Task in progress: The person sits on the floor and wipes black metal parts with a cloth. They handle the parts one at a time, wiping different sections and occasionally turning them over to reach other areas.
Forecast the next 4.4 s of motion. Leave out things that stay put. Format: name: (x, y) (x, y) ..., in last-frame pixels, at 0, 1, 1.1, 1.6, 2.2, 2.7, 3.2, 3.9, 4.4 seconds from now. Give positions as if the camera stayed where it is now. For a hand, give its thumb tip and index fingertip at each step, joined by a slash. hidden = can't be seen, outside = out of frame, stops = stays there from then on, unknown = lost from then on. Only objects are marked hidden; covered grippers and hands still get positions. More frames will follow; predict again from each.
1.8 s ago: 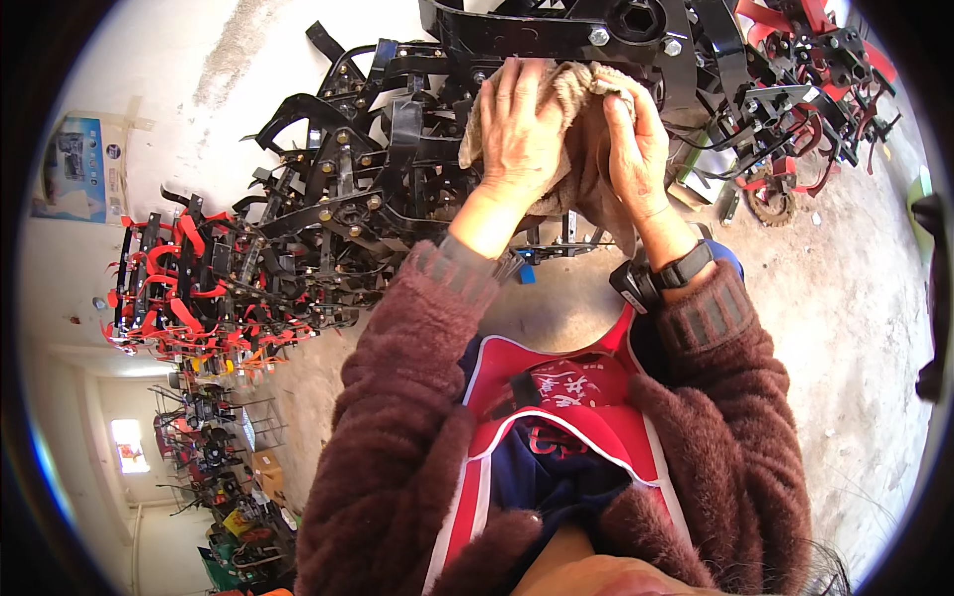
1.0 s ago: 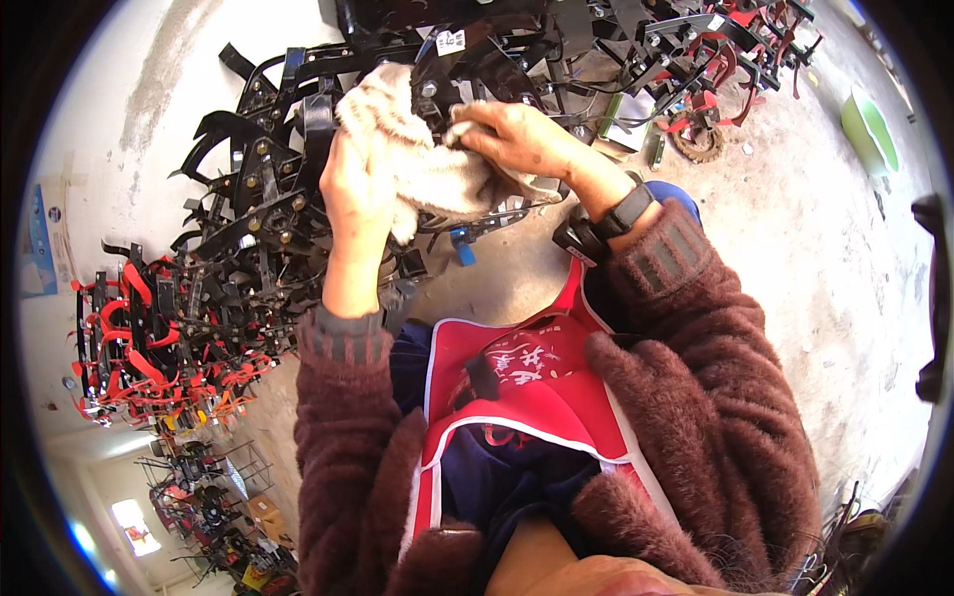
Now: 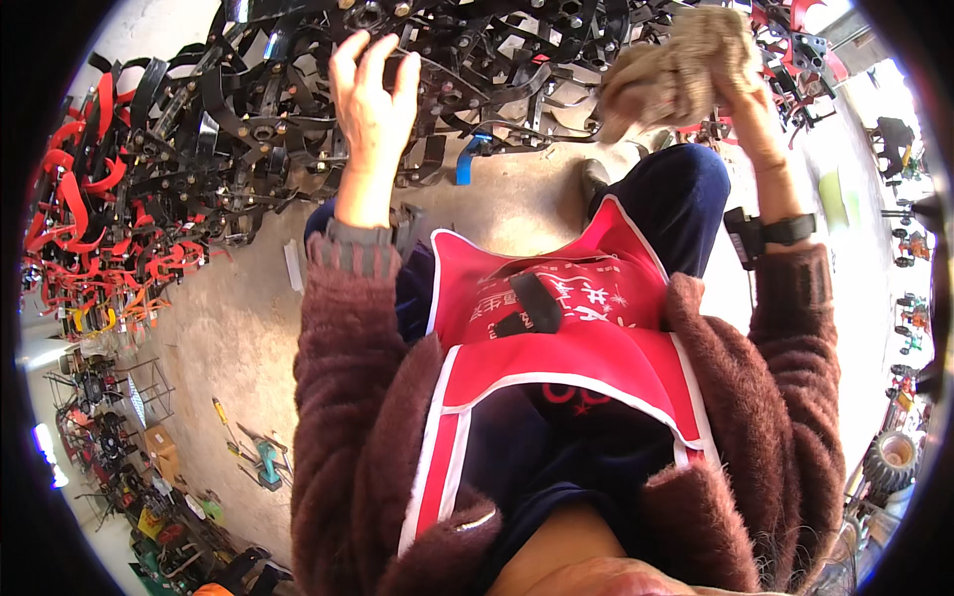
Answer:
beige cleaning cloth: (678, 72) (624, 78) (623, 75) (615, 69) (620, 80) (615, 69) (706, 110) (729, 59) (731, 46)
left hand: (420, 59)/(396, 37) outside outside outside outside outside stops
right hand: (721, 67)/(709, 46) (634, 86)/(637, 85) (623, 81)/(628, 82) (609, 68)/(616, 68) (618, 70)/(618, 64) (624, 60)/(626, 69) (740, 87)/(735, 80) (738, 26)/(731, 19) (727, 22)/(727, 12)

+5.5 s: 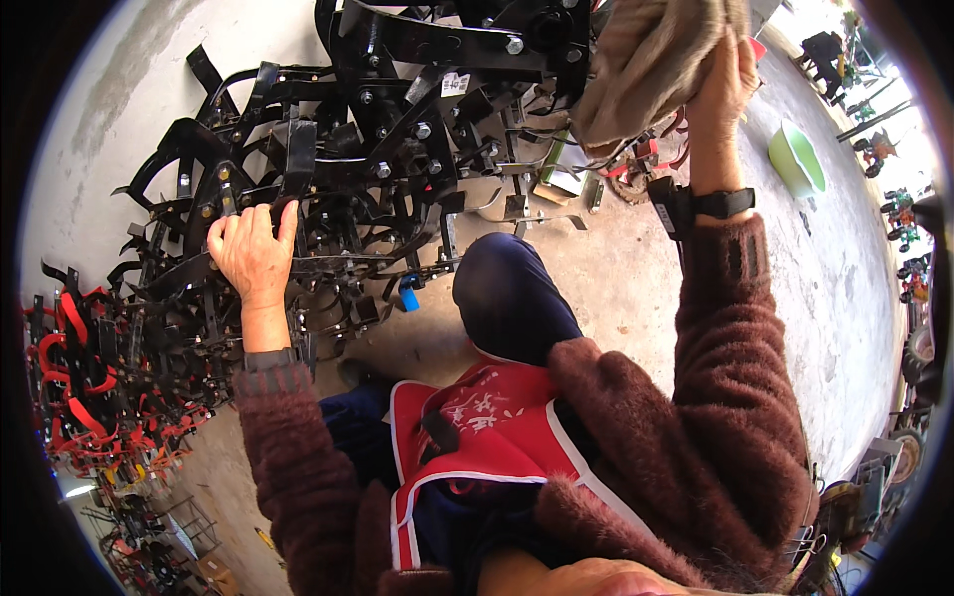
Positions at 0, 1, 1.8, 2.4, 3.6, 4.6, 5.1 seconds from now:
beige cleaning cloth: (653, 67) (598, 161) (582, 143) (563, 178) (448, 151) (314, 341) (301, 356)
left hand: (292, 202)/(267, 213) (288, 203)/(265, 211) (286, 203)/(265, 210) (287, 202)/(264, 212) (289, 458)/(288, 454) (489, 505)/(496, 504) (431, 492)/(438, 492)
right hand: (732, 33)/(721, 14) (620, 136)/(622, 132) (626, 117)/(594, 116) (606, 145)/(583, 141) (472, 80)/(450, 96) (314, 352)/(311, 350) (313, 370)/(305, 361)

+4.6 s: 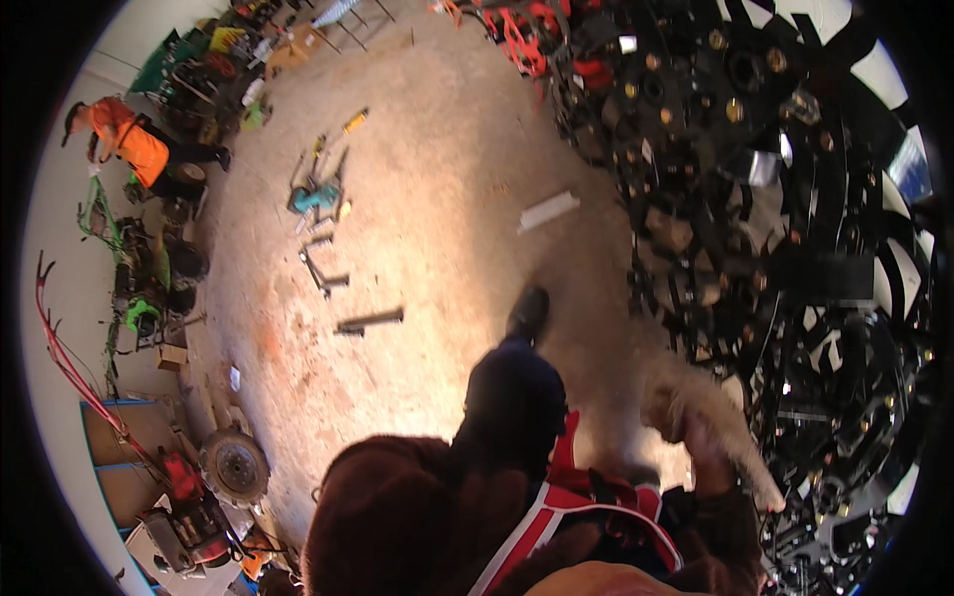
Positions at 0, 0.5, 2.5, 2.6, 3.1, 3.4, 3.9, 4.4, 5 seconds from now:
beige cleaning cloth: (701, 414) (704, 445) (690, 106) (664, 98) (712, 115) (682, 155) (689, 260) (512, 69) (629, 129)
left hand: (437, 453)/(436, 456) (451, 392)/(450, 395) (688, 126)/(678, 101) (655, 99)/(641, 83) (723, 169)/(724, 141) (685, 214)/(680, 192) (695, 281)/(684, 270) (485, 43)/(486, 36) (638, 150)/(625, 133)
right hand: (688, 409)/(687, 394) (686, 464)/(695, 442) (835, 84)/(852, 101) (832, 83)/(853, 97) (837, 78)/(848, 78) (832, 75)/(844, 72) (836, 79)/(847, 85) (836, 79)/(848, 83) (831, 72)/(848, 87)

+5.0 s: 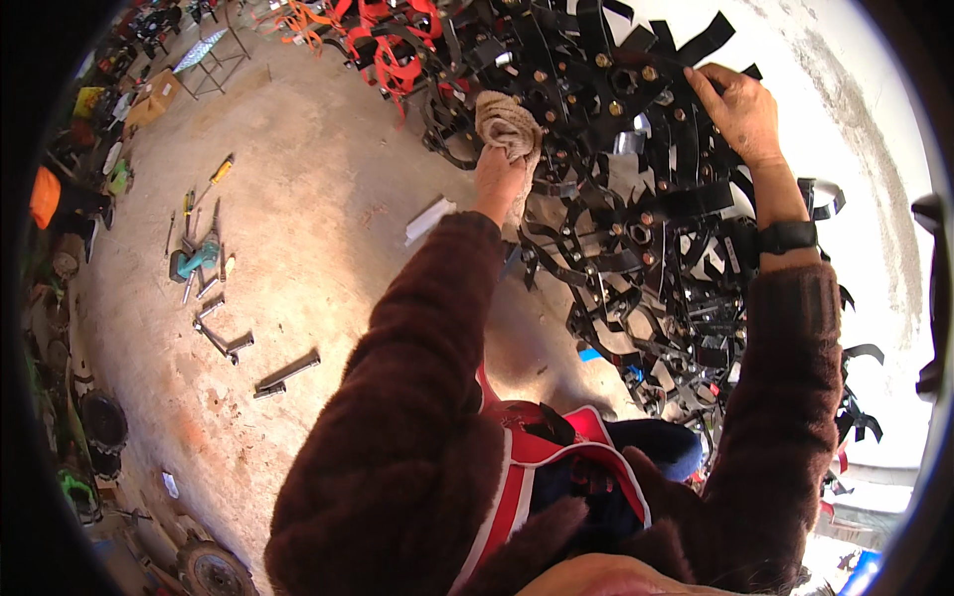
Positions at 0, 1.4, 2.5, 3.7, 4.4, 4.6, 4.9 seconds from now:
beige cleaning cloth: (510, 131) (549, 83) (590, 45) (662, 146) (539, 134) (546, 109) (571, 110)
left hand: (520, 147)/(506, 134) (557, 124)/(563, 93) (605, 55)/(599, 28) (675, 130)/(663, 108) (536, 93)/(548, 87) (526, 54)/(539, 59) (568, 50)/(587, 63)

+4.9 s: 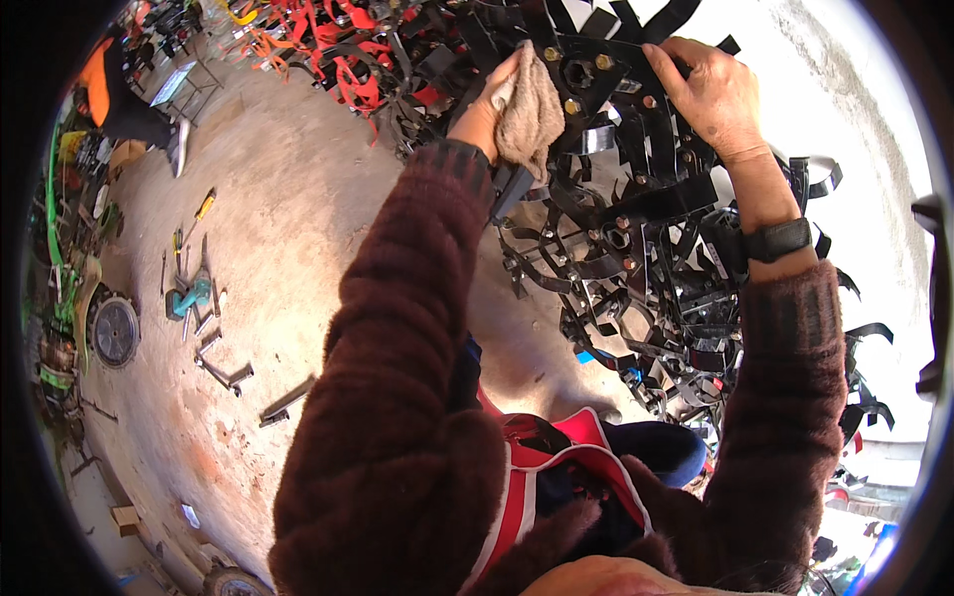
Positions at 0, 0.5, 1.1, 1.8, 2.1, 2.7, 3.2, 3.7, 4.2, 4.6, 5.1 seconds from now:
beige cleaning cloth: (529, 112) (530, 110) (421, 92) (436, 139) (455, 93) (450, 106) (471, 79) (467, 81) (475, 92) (500, 118) (500, 221)
left hand: (519, 47)/(540, 58) (538, 42)/(557, 58) (341, 75)/(375, 42) (408, 104)/(411, 105) (436, 60)/(433, 66) (458, 76)/(441, 77) (527, 83)/(513, 82) (536, 92)/(525, 90) (541, 106)/(525, 104) (473, 80)/(468, 71) (465, 209)/(479, 193)
right hand: (651, 52)/(663, 56) (663, 50)/(680, 68) (664, 48)/(678, 65) (666, 48)/(677, 56) (670, 51)/(679, 59) stops

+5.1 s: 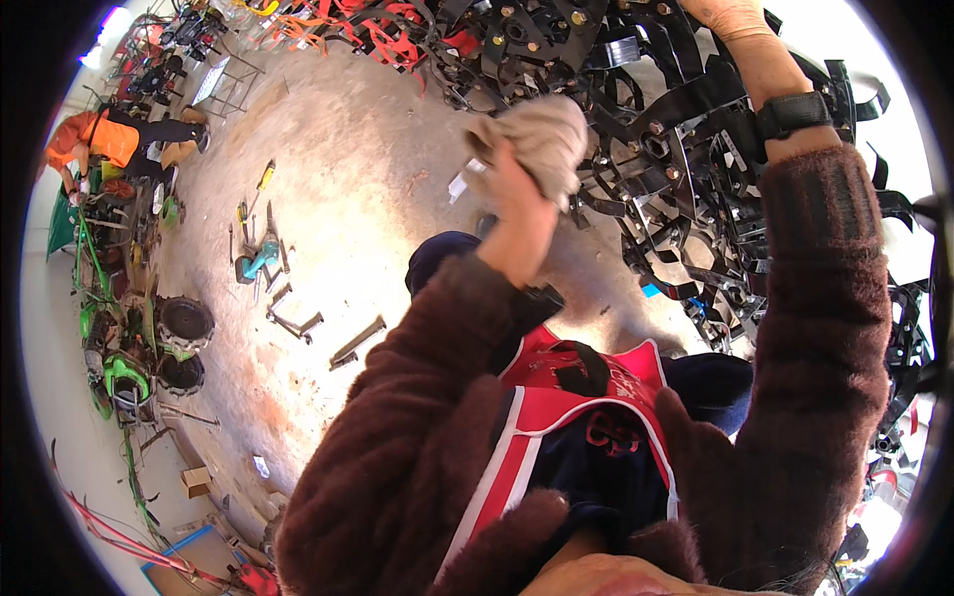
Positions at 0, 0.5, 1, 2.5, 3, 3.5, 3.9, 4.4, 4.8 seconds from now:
beige cleaning cloth: (540, 142) (549, 119) (552, 95) (546, 148) (564, 107) (575, 100) (582, 119) (575, 109) (548, 135)
left hand: (503, 132)/(517, 118) (579, 117)/(572, 94) (564, 112)/(556, 89) (589, 155)/(584, 152) (582, 92)/(579, 87) (592, 115)/(584, 109) (605, 114)/(592, 101) (607, 129)/(604, 120) (540, 129)/(537, 124)

